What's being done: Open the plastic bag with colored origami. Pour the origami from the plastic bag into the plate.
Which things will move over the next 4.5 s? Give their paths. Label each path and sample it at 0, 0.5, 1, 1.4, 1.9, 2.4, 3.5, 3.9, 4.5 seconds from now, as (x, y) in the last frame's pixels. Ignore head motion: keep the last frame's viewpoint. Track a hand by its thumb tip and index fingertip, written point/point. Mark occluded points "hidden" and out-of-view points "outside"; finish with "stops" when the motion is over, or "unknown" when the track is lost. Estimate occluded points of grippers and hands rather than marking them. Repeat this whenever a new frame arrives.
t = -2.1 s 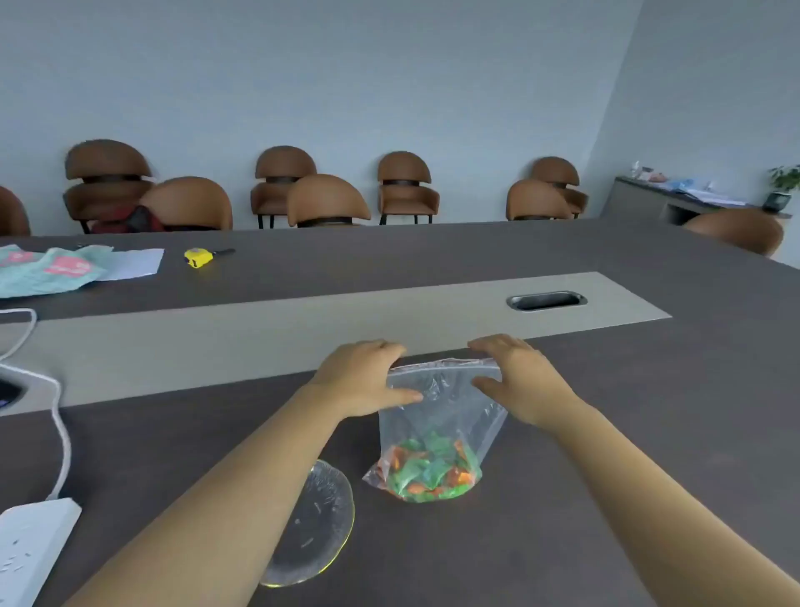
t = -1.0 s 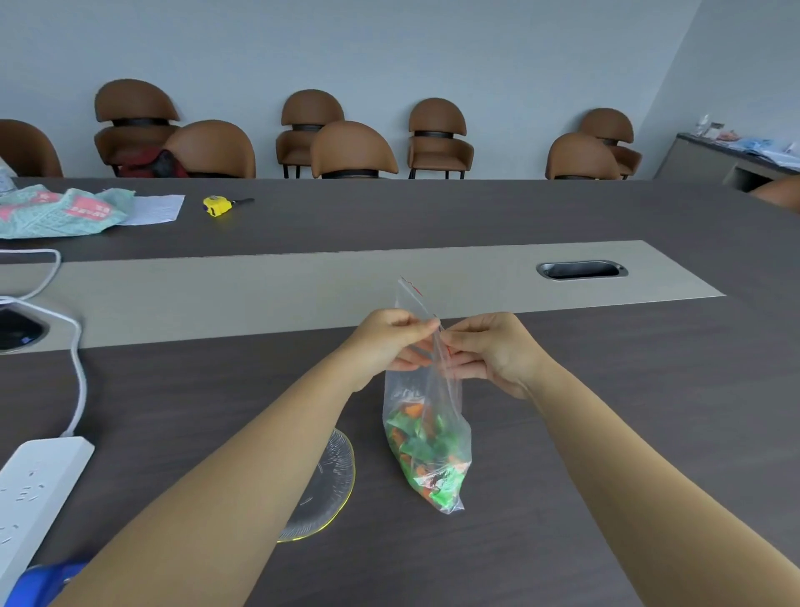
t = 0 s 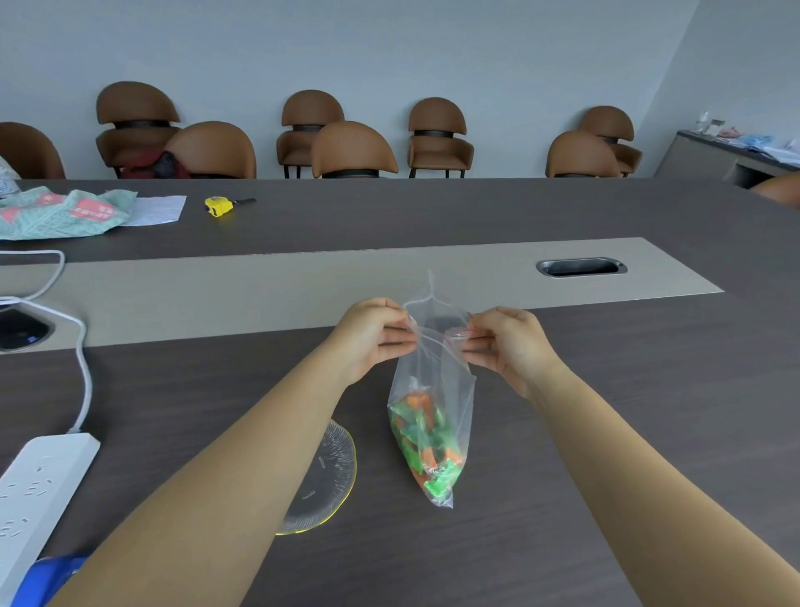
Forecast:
clear zip plastic bag: (432, 393) (410, 363) (406, 380) (404, 378) (417, 370) (424, 397) (286, 526) (286, 521) (284, 501)
bunch of green and orange origami: (428, 443) (402, 419) (393, 441) (396, 443) (408, 437) (431, 469) outside (285, 602) (282, 581)
left hand: (404, 314)/(406, 318) (346, 288)/(352, 292) (408, 354)/(408, 344) (371, 337)/(375, 347) (396, 392)/(378, 366) (382, 391)/(377, 414) (256, 560)/(253, 548) outside/(239, 599) (251, 569)/(269, 566)
right hand: (470, 323)/(465, 327) (492, 315)/(486, 319) (441, 327)/(435, 334) (448, 336)/(453, 324) (435, 370)/(434, 381) (450, 369)/(459, 386) (335, 598)/(329, 536) (328, 560)/(343, 554) (322, 538)/(333, 542)

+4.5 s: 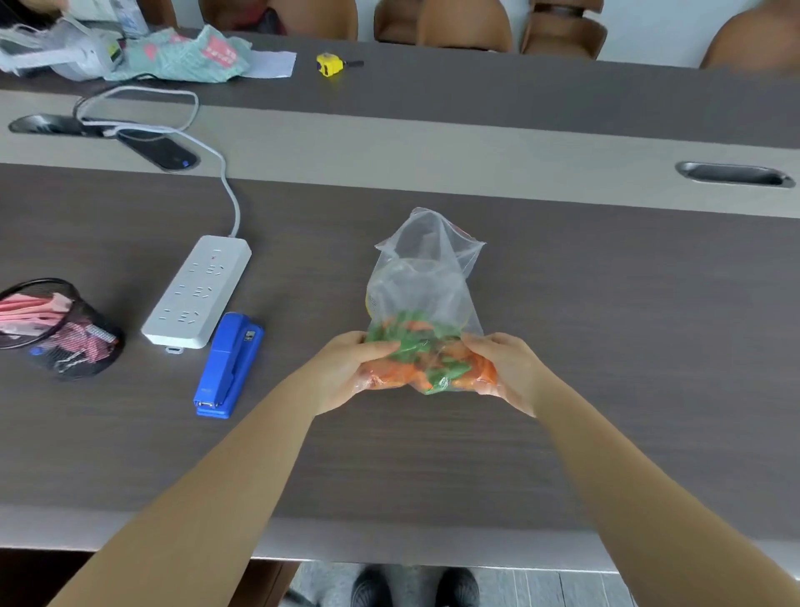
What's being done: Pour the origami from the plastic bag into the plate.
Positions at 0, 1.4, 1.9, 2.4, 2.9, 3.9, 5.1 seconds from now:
clear zip plastic bag: (425, 304) (427, 294) (423, 298) (424, 308) (432, 297) (432, 266) (563, 293)
bunch of green and orange origami: (425, 358) (429, 323) (424, 318) (425, 329) (427, 318) (425, 312) (425, 312)
left hand: (398, 346)/(415, 345) (379, 303)/(378, 303) (378, 286)/(383, 294) (386, 328)/(387, 318) (387, 298)/(379, 287) (392, 226)/(397, 217) (567, 330)/(548, 278)
right hand: (455, 339)/(456, 352) (479, 317)/(470, 317) (468, 300)/(484, 307) (473, 327)/(474, 327) (481, 305)/(496, 296) (493, 242)/(493, 235) (657, 336)/(644, 306)

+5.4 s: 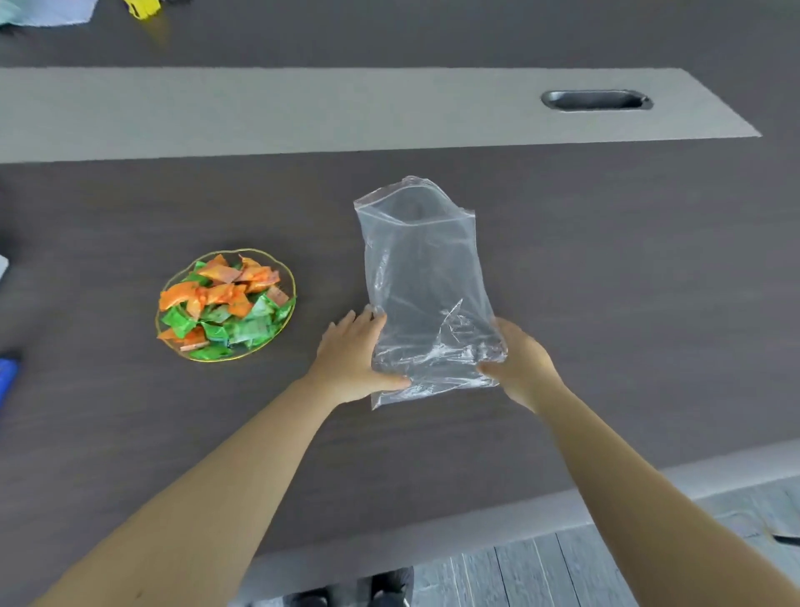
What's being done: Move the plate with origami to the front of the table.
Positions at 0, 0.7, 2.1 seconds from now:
clear zip plastic bag: (426, 295) (447, 306) (447, 306)
bunch of green and orange origami: (225, 307) (225, 307) (251, 124)
gold-rimmed glass plate: (226, 305) (226, 305) (253, 126)
left hand: (408, 379)/(384, 307) (197, 371)/(144, 294) (237, 144)/(224, 123)
right hand: (480, 361)/(476, 318) (321, 323)/(323, 278) (280, 150)/(293, 127)

